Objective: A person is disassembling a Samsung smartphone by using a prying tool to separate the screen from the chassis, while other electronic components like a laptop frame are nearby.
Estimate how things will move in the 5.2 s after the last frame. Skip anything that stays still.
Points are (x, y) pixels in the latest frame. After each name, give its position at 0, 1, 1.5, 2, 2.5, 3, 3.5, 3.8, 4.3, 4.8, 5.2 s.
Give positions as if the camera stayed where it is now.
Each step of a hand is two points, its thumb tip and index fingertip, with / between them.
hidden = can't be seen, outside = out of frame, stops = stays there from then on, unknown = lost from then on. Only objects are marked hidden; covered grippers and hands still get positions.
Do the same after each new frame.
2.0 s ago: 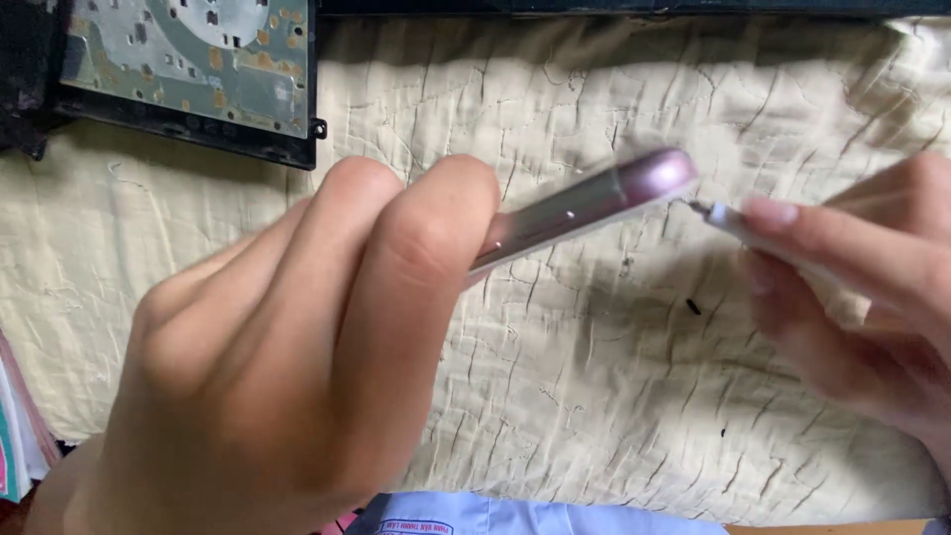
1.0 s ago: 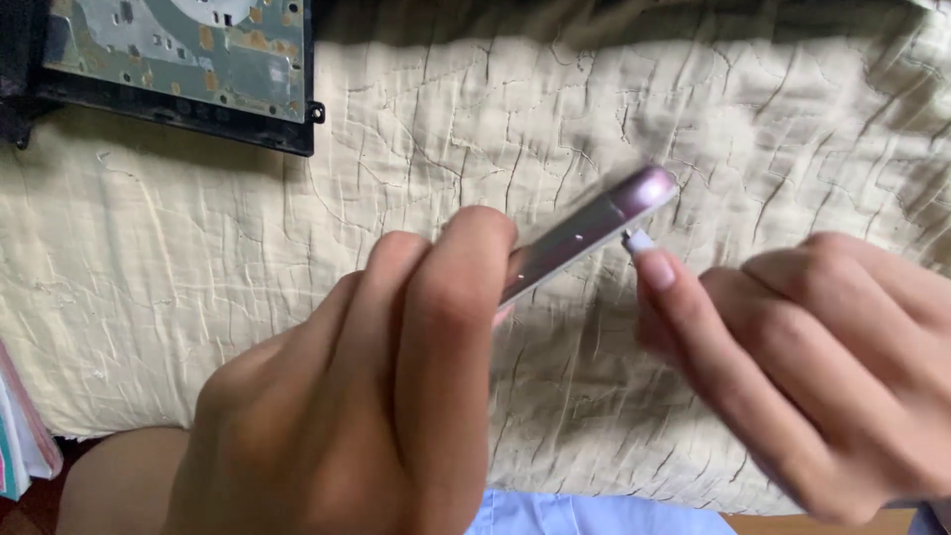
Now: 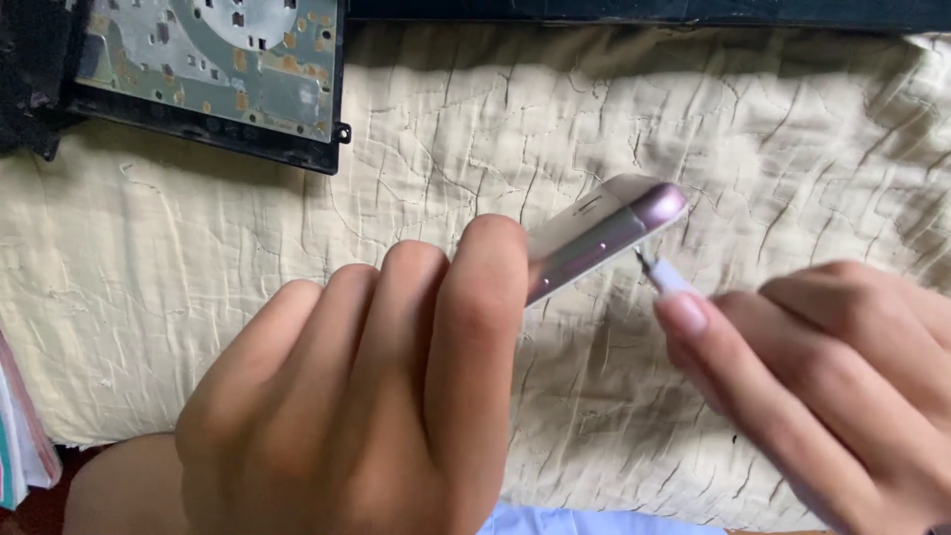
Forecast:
white Samsung phone with cracked screen: (541, 267) (488, 266) (454, 228) (464, 246) (468, 218) (465, 228) stops
white screwdriver handle: (669, 278) (712, 367) (801, 289) (750, 259) (751, 259) (732, 251) (648, 276) (643, 282) (640, 278) (641, 278) (644, 264)
pointed metal screwdriver bit: (642, 259) (654, 326) (656, 222) (623, 224) (628, 222) (629, 252) (605, 280) (608, 277) (608, 271) (599, 280) (603, 265)
left hand: (554, 256)/(521, 236) (498, 255)/(466, 202) (462, 214)/(442, 174) (441, 178)/(429, 188) (451, 184)/(434, 169) (474, 166)/(487, 207) (587, 270)/(566, 259) (563, 262)/(580, 264) (609, 321)/(577, 255) (532, 248)/(549, 256) (584, 287)/(542, 250)
right hand: (678, 308)/(667, 266) (687, 375)/(707, 358) (727, 270)/(722, 218) (686, 257)/(677, 207) (688, 253)/(686, 207) (689, 264)/(702, 227) (670, 281)/(680, 257) (655, 280)/(665, 264) (655, 280)/(667, 259) (652, 281)/(670, 258) (651, 273)/(673, 248)

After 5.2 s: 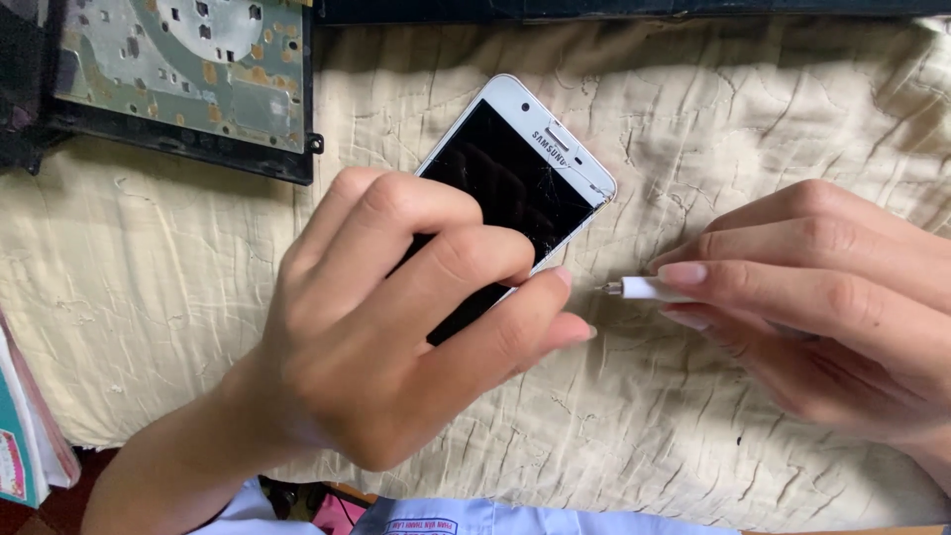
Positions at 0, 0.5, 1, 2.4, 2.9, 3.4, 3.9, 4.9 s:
white screwdriver handle: (651, 288) (653, 292) (642, 325) (689, 300) (695, 303) (710, 297) (711, 296) (694, 286)
pointed metal screwdriver bit: (608, 288) (610, 288) hidden outside hidden hidden hidden hidden
left hand: (583, 334)/(542, 288) (541, 261)/(523, 291) (604, 299)/(568, 321) outside unknown
right hand: (658, 296)/(680, 273) (663, 298)/(681, 272) (647, 339)/(654, 294) (704, 328)/(711, 293) (715, 332)/(721, 302) (728, 328)/(734, 302) (735, 329)/(740, 299) (717, 317)/(725, 287)

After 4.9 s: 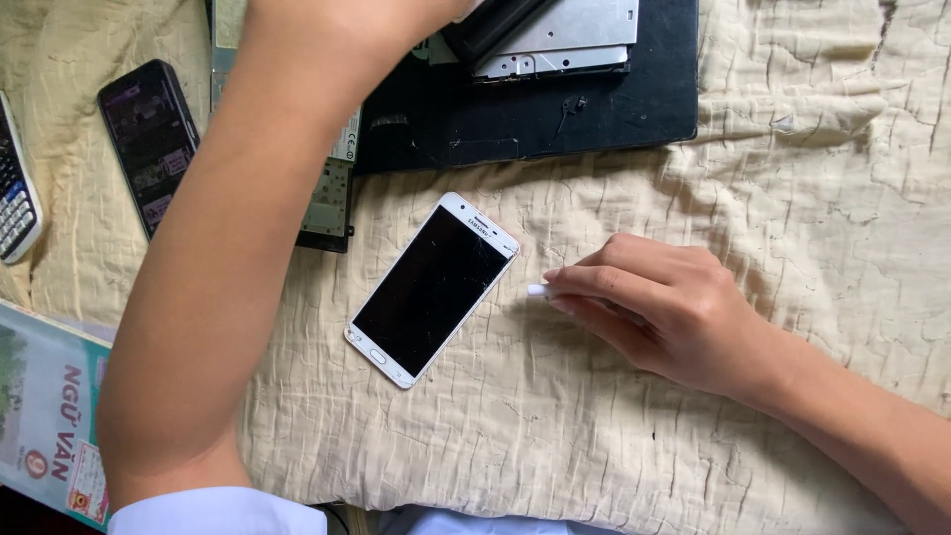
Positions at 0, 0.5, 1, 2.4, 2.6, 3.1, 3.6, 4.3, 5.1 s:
white Samsung phone with cracked screen: (432, 290) (432, 290) (432, 290) (414, 269) (415, 267) stops
white screwdriver handle: (539, 290) (720, 239) (698, 239) (520, 263) (519, 266) (534, 271) (526, 268) (534, 265) (519, 276)
flat metal screwdriver bit: hidden (596, 182) (595, 206) (506, 260) (505, 261) (520, 266) (513, 265) (511, 264) (500, 276)
left hand: outside/(418, 17) (580, 176)/(593, 160) (585, 209)/(581, 196) (445, 307)/(408, 250) (451, 304)/(408, 258) (449, 302)/(414, 280) (445, 299)/(407, 276) (442, 297)/(400, 282) (443, 296)/(400, 280)
right hand: (559, 309)/(553, 287) (667, 237)/(693, 210) (653, 239)/(672, 212) (536, 283)/(529, 265) (542, 291)/(524, 262) (558, 299)/(529, 264) (550, 289)/(524, 257) (541, 281)/(537, 253) (539, 280)/(524, 265)

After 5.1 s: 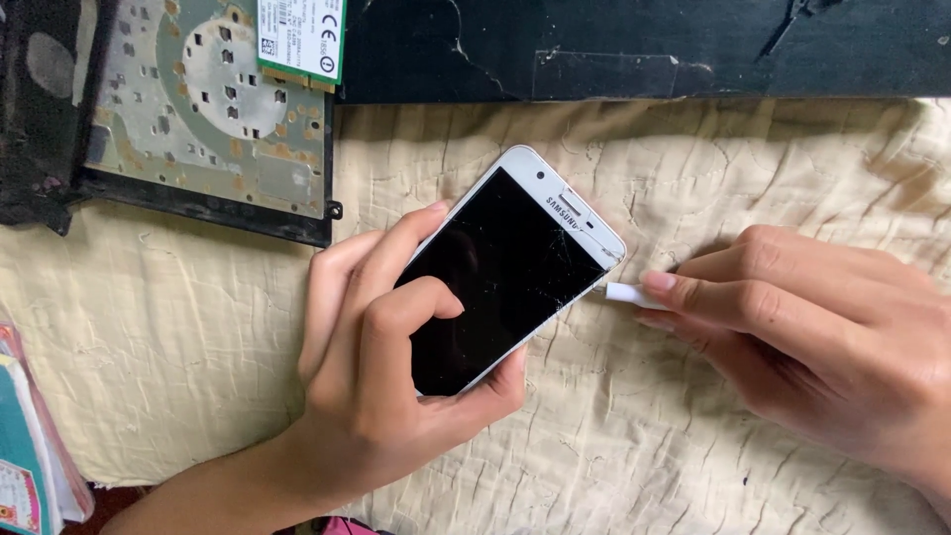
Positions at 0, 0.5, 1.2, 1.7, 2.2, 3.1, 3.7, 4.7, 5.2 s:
white Samsung phone with cracked screen: (487, 288) (489, 285) (498, 283) (501, 283) (495, 284) (481, 273) (485, 266) (498, 248) (507, 240)
white screwdriver handle: (632, 294) (617, 302) (603, 314) (592, 322) (584, 328) (567, 326) (555, 333) (541, 344) (541, 350)
flat metal screwdriver bit: (597, 288) (586, 298) (577, 311) (565, 319) (556, 327) (543, 324) (531, 333) (521, 345) (521, 350)
left hand: (505, 318)/(445, 307) (505, 317)/(442, 310) (511, 314)/(455, 310) (519, 312)/(459, 315) (482, 406)/(462, 308) (449, 407)/(417, 278) (456, 411)/(418, 272) (471, 391)/(424, 266) (484, 386)/(432, 262)
right hand: (662, 302)/(648, 281) (643, 316)/(633, 294) (619, 320)/(619, 306) (601, 331)/(608, 320) (595, 329)/(600, 323) (578, 330)/(596, 335) (566, 342)/(575, 336) (553, 354)/(577, 358) (552, 358)/(577, 362)

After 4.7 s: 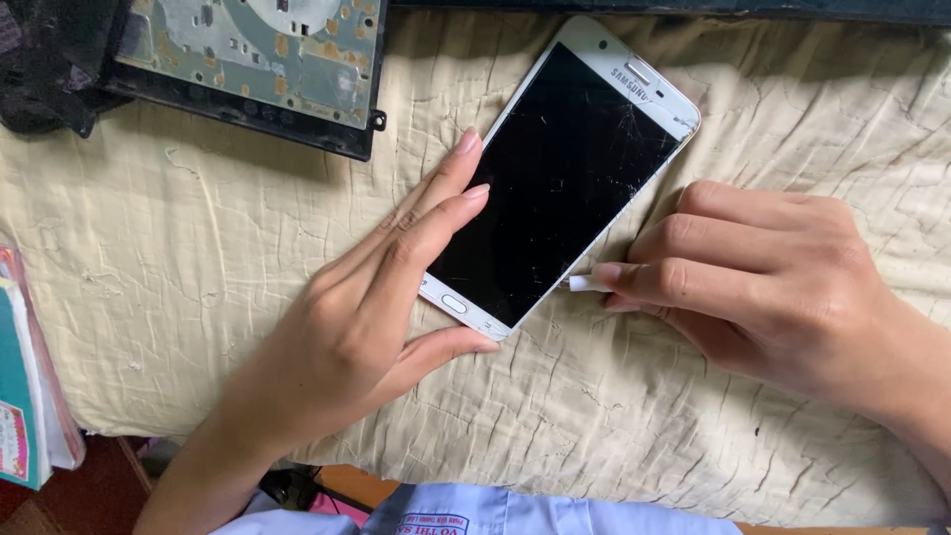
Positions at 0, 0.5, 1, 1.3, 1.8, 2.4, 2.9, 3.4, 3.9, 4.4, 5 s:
white Samsung phone with cracked screen: (547, 184) (554, 179) (561, 181) (563, 181) (565, 181) (565, 177) (566, 182) (553, 188) (593, 202) (602, 199) (601, 192)
white screwdriver handle: (585, 282) (585, 289) (581, 302) (580, 306) (573, 314) (573, 315) (578, 317) (682, 310) (773, 289) (846, 191) (841, 200)
flat metal screwdriver bit: (565, 284) (564, 289) (561, 304) (559, 308) (555, 316) (553, 317) (557, 318) (583, 317) (650, 260) (724, 153) (728, 179)
left hand: (505, 336)/(478, 192) (515, 335)/(484, 191) (528, 340)/(491, 199) (529, 338)/(493, 197) (532, 337)/(497, 198) (534, 343)/(498, 198) (535, 343)/(499, 199) (544, 372)/(482, 190) (631, 281)/(521, 128) (643, 227)/(567, 74) (611, 234)/(602, 64)
right hand: (596, 293)/(622, 295) (596, 296)/(623, 300) (596, 303)/(618, 305) (587, 309)/(613, 310) (582, 310)/(623, 325) (580, 310)/(621, 322) (583, 321)/(615, 323) (635, 336)/(629, 304) (697, 286)/(717, 262) (782, 176)/(801, 175) (786, 205)/(801, 171)

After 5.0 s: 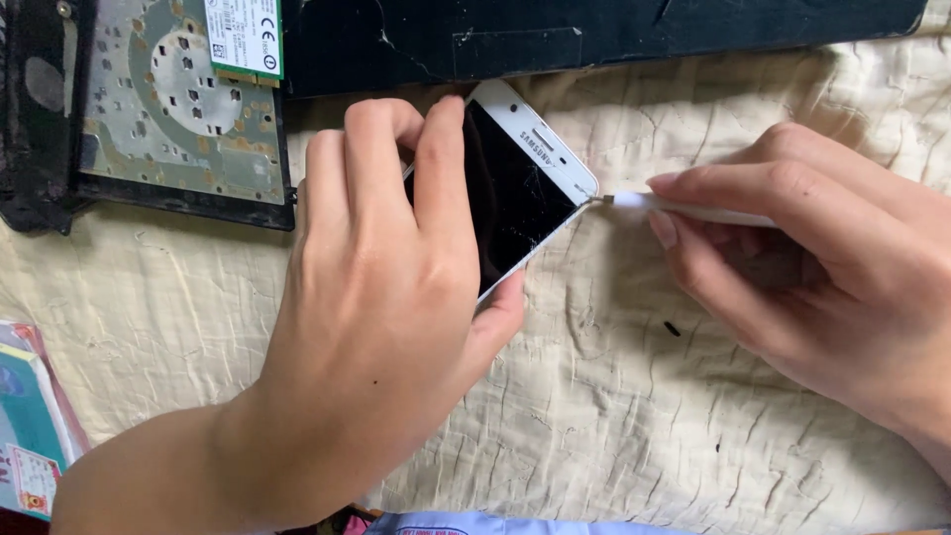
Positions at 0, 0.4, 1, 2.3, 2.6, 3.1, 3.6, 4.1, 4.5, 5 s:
white Samsung phone with cracked screen: (483, 223) (485, 231) (491, 235) (504, 234) (502, 234) (500, 231) (486, 231) (458, 245) stops
white screwdriver handle: (706, 211) (704, 253) (674, 297) (613, 278) (615, 279) (603, 272) (596, 270) (602, 269) (601, 279) (599, 281)
flat metal screwdriver bit: (602, 199) (592, 236) (584, 283) (584, 277) (584, 278) (576, 272) (570, 270) (570, 269) (570, 276) (570, 278)
left hand: (515, 258)/(445, 112) (423, 255)/(482, 143) (483, 275)/(489, 151) (508, 267)/(490, 137) (508, 278)/(491, 142) (517, 282)/(494, 146) (473, 287)/(497, 141) (469, 305)/(478, 164) (469, 295)/(476, 172) (465, 300)/(472, 170)
right hand: (660, 219)/(664, 186) (649, 255)/(651, 223) (627, 286)/(625, 266) (626, 289)/(644, 258) (623, 287)/(652, 261) (607, 270)/(639, 251) (601, 270)/(637, 251) (600, 283)/(612, 247) (607, 289)/(612, 255) (600, 295)/(613, 254)

